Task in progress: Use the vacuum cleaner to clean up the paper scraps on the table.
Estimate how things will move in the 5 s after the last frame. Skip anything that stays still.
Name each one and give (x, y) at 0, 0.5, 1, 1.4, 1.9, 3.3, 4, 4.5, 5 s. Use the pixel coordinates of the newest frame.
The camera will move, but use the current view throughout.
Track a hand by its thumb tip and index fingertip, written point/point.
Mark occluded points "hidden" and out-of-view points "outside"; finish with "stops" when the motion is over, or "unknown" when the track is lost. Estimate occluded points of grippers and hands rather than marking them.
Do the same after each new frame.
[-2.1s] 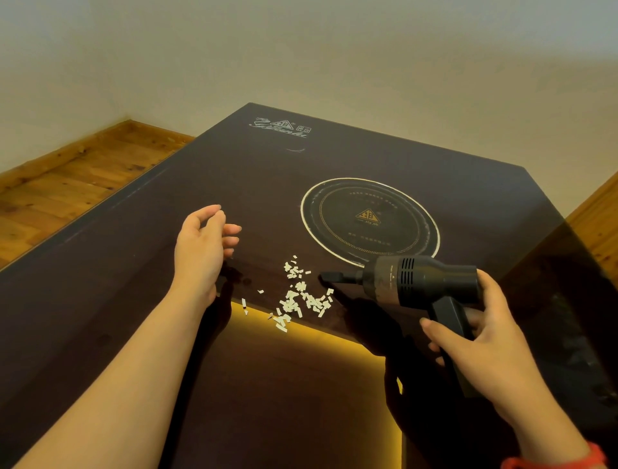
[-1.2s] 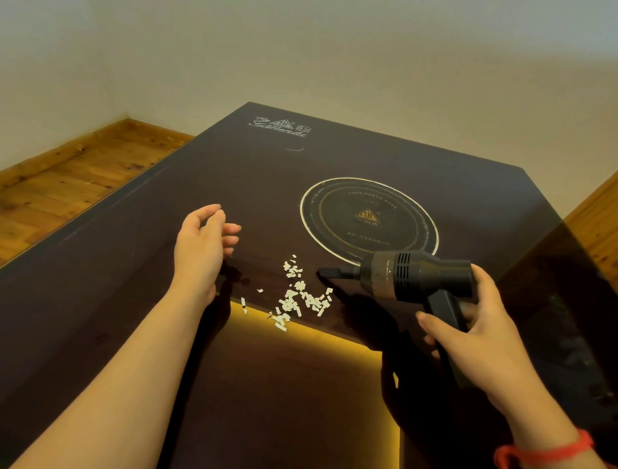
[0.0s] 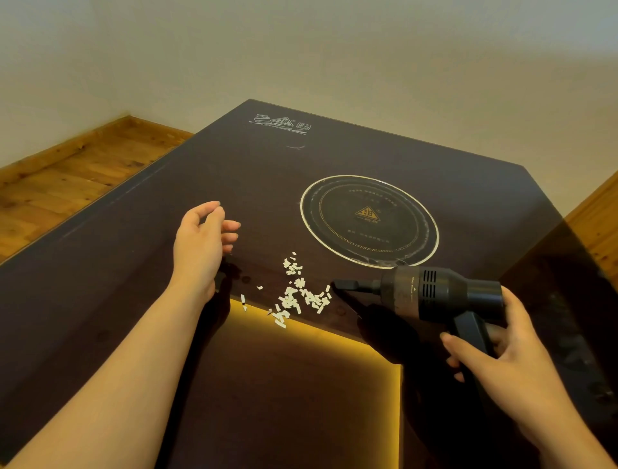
black handheld vacuum cleaner: (438, 295) (437, 295) (439, 298) (440, 302) (444, 308) (435, 318) (440, 321) (436, 323) (431, 321)
right hand: (437, 340)/(469, 283) (436, 339)/(471, 282) (438, 345)/(477, 281) (439, 349)/(478, 283) (443, 357)/(478, 291) (434, 371)/(472, 302) (437, 373)/(471, 308) (434, 376)/(466, 307) (430, 373)/(463, 304)

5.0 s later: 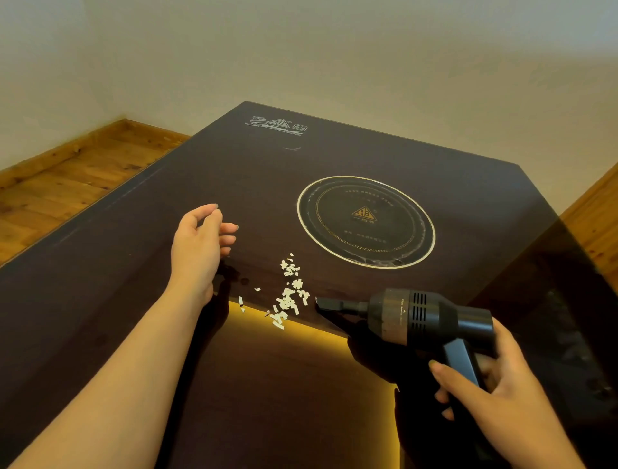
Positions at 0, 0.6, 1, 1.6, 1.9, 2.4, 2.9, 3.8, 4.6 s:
black handheld vacuum cleaner: (428, 320) (426, 321) (424, 313) (421, 310) (418, 309) (415, 310) (417, 313) (443, 309) (467, 316)
left hand: (212, 210)/(214, 201) (212, 211)/(215, 201) (211, 212)/(214, 201) (212, 212)/(214, 201) (212, 211)/(215, 202) (211, 211)/(215, 201) (216, 211)/(221, 202) (325, 277)/(334, 261) (311, 271)/(326, 262)
right hand: (427, 371)/(459, 303) (424, 372)/(459, 302) (424, 362)/(459, 296) (420, 356)/(455, 296) (418, 354)/(450, 292) (415, 354)/(451, 292) (416, 361)/(449, 294) (446, 377)/(449, 304) (461, 374)/(484, 309)

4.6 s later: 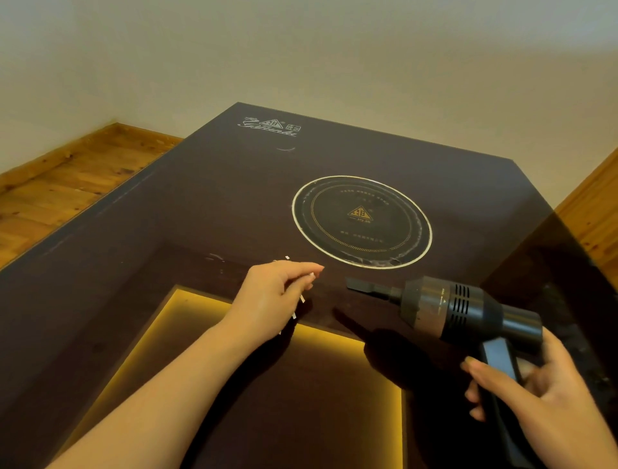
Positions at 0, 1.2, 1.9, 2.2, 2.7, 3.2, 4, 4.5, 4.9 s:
black handheld vacuum cleaner: (465, 315) (457, 320) (441, 315) (435, 313) (450, 316) (455, 315) (425, 302) (431, 318) (431, 323)
left hand: (307, 274)/(322, 264) (213, 225)/(210, 209) stops
right hand: (461, 375)/(483, 307) (463, 383)/(494, 304) (458, 388)/(471, 297) (431, 381)/(469, 296) (483, 384)/(489, 297) (466, 377)/(471, 309) (426, 348)/(460, 285) (424, 386)/(456, 303) (437, 399)/(452, 311)

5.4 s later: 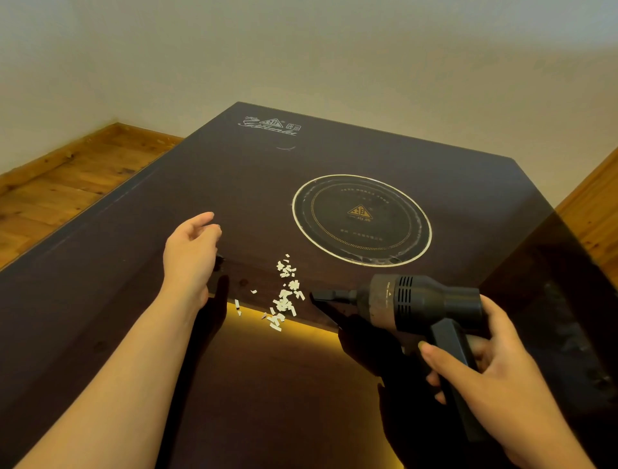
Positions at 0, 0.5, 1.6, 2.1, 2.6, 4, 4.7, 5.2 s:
black handheld vacuum cleaner: (415, 304) (408, 295) (407, 281) (380, 234) (370, 222) (375, 231) (361, 220) (380, 232)
right hand: (414, 350)/(448, 286) (409, 338)/(450, 285) (411, 317)/(436, 272) (393, 263)/(401, 217) (381, 248)/(397, 192) (388, 255)/(398, 200) (377, 239)/(382, 181) (392, 256)/(394, 222)

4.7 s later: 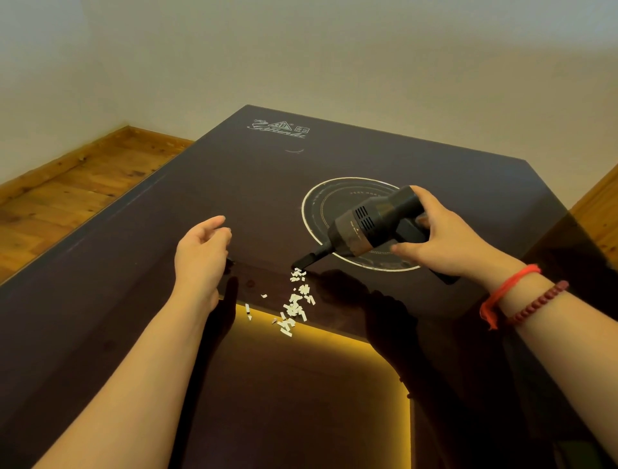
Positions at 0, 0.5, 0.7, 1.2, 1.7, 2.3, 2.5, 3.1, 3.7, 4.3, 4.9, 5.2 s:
black handheld vacuum cleaner: (372, 224) (391, 236) (393, 238) (382, 231) (388, 234) (401, 247) (404, 249) (393, 244) (388, 240) (404, 256) (401, 255) (394, 250)
right hand: (389, 244)/(393, 185) (404, 261)/(406, 226) (405, 263)/(406, 226) (399, 252)/(402, 202) (399, 255)/(404, 217) (412, 275)/(409, 254) (415, 277)/(412, 257) (405, 269)/(410, 233) (401, 264)/(404, 222) (412, 283)/(418, 247) (412, 281)/(418, 244) (407, 275)/(409, 232)

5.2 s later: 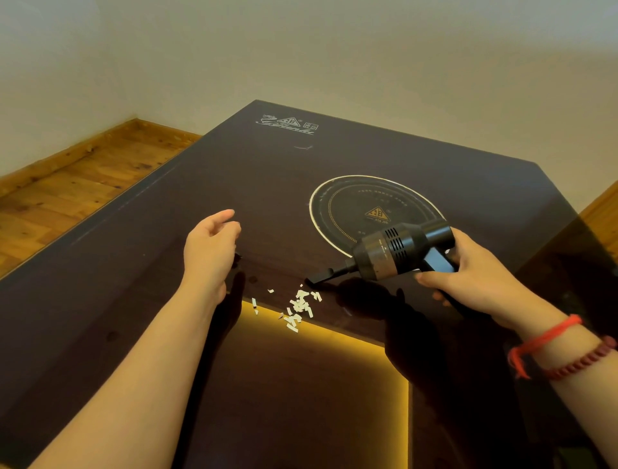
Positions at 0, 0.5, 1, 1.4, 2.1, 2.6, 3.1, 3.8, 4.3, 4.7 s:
black handheld vacuum cleaner: (403, 250) (398, 244) (421, 259) (424, 271) (406, 261) (404, 260) (417, 275) (425, 291) (419, 291) (410, 286)
right hand: (415, 275)/(419, 231) (411, 268)/(416, 217) (431, 288)/(436, 240) (433, 301)/(441, 256) (416, 289)/(431, 232) (416, 289)/(428, 230) (426, 308)/(432, 261) (428, 328)/(439, 277) (421, 327)/(435, 286) (415, 321)/(428, 270)

